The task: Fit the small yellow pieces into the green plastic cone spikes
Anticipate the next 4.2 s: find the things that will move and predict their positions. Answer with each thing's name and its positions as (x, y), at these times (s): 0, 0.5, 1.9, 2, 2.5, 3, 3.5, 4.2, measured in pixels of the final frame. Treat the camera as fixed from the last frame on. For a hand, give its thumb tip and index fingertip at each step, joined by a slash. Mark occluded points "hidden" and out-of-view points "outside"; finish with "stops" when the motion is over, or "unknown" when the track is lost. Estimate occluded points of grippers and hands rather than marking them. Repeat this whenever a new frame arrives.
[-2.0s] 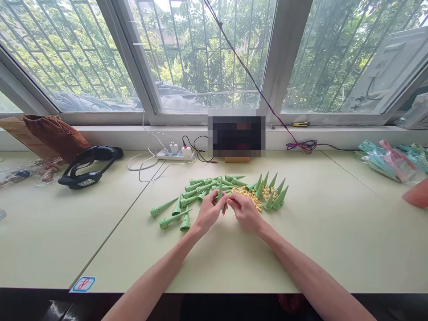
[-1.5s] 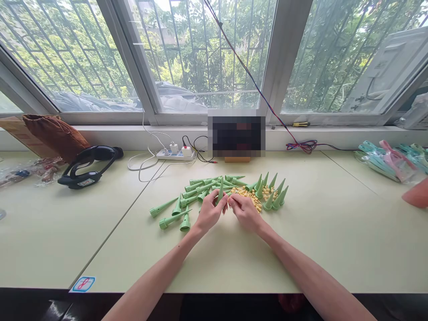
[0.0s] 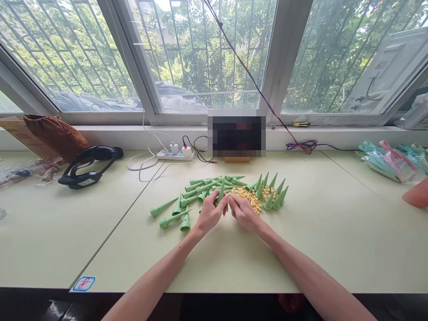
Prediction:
green plastic cone spike: (221, 194) (221, 196) (224, 198) (224, 198) (221, 194) (222, 197) (222, 193) (229, 209)
small yellow plastic piece: hidden hidden hidden hidden hidden hidden (229, 201) (232, 214)
left hand: (230, 196)/(227, 200) (230, 198)/(227, 201) (228, 200)/(226, 205) (228, 200)/(226, 206) (228, 195)/(225, 201) (228, 199)/(226, 204) (229, 195)/(226, 203) (232, 197)/(234, 214)
right hand: (229, 198)/(230, 211) (229, 197)/(234, 210) (228, 199)/(237, 208) (228, 199)/(238, 208) (228, 197)/(230, 210) (228, 198)/(236, 208) (231, 192)/(236, 205) (234, 192)/(233, 197)

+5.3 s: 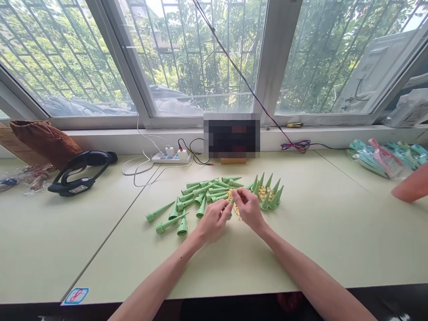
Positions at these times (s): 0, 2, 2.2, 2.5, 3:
green plastic cone spike: (231, 205) hidden hidden (254, 194) (255, 201)
right hand: (233, 192)/(238, 202) (231, 196)/(231, 199) (247, 179)/(249, 184) (251, 179)/(258, 188) (250, 187)/(261, 196)

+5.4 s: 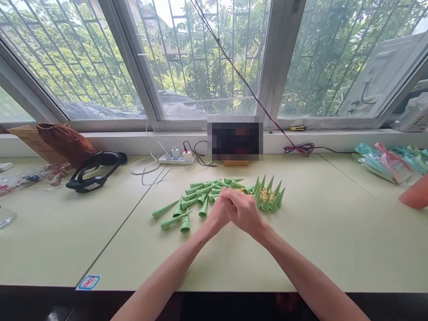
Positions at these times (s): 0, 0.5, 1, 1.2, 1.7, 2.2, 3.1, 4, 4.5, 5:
green plastic cone spike: (221, 199) (221, 199) (220, 199) (220, 199) (218, 196) (230, 195) (220, 191) (223, 191) (223, 191) (220, 190)
right hand: (224, 196)/(226, 206) (228, 198)/(227, 202) (226, 202)/(229, 211) (225, 203)/(228, 212) (228, 197)/(227, 203) (231, 193)/(231, 198) (236, 194)/(231, 196) (239, 202)/(233, 201) (239, 201)/(235, 202) (237, 191)/(234, 191)

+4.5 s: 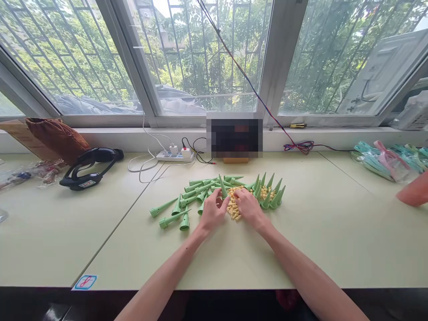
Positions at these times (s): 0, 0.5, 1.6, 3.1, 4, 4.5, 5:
small yellow plastic piece: hidden (233, 189) (228, 195) stops
right hand: (238, 199)/(234, 199) (237, 188)/(234, 189) (230, 195)/(230, 197) (232, 195)/(227, 197) (233, 195)/(229, 197) (232, 195)/(230, 198) (232, 195)/(233, 202)

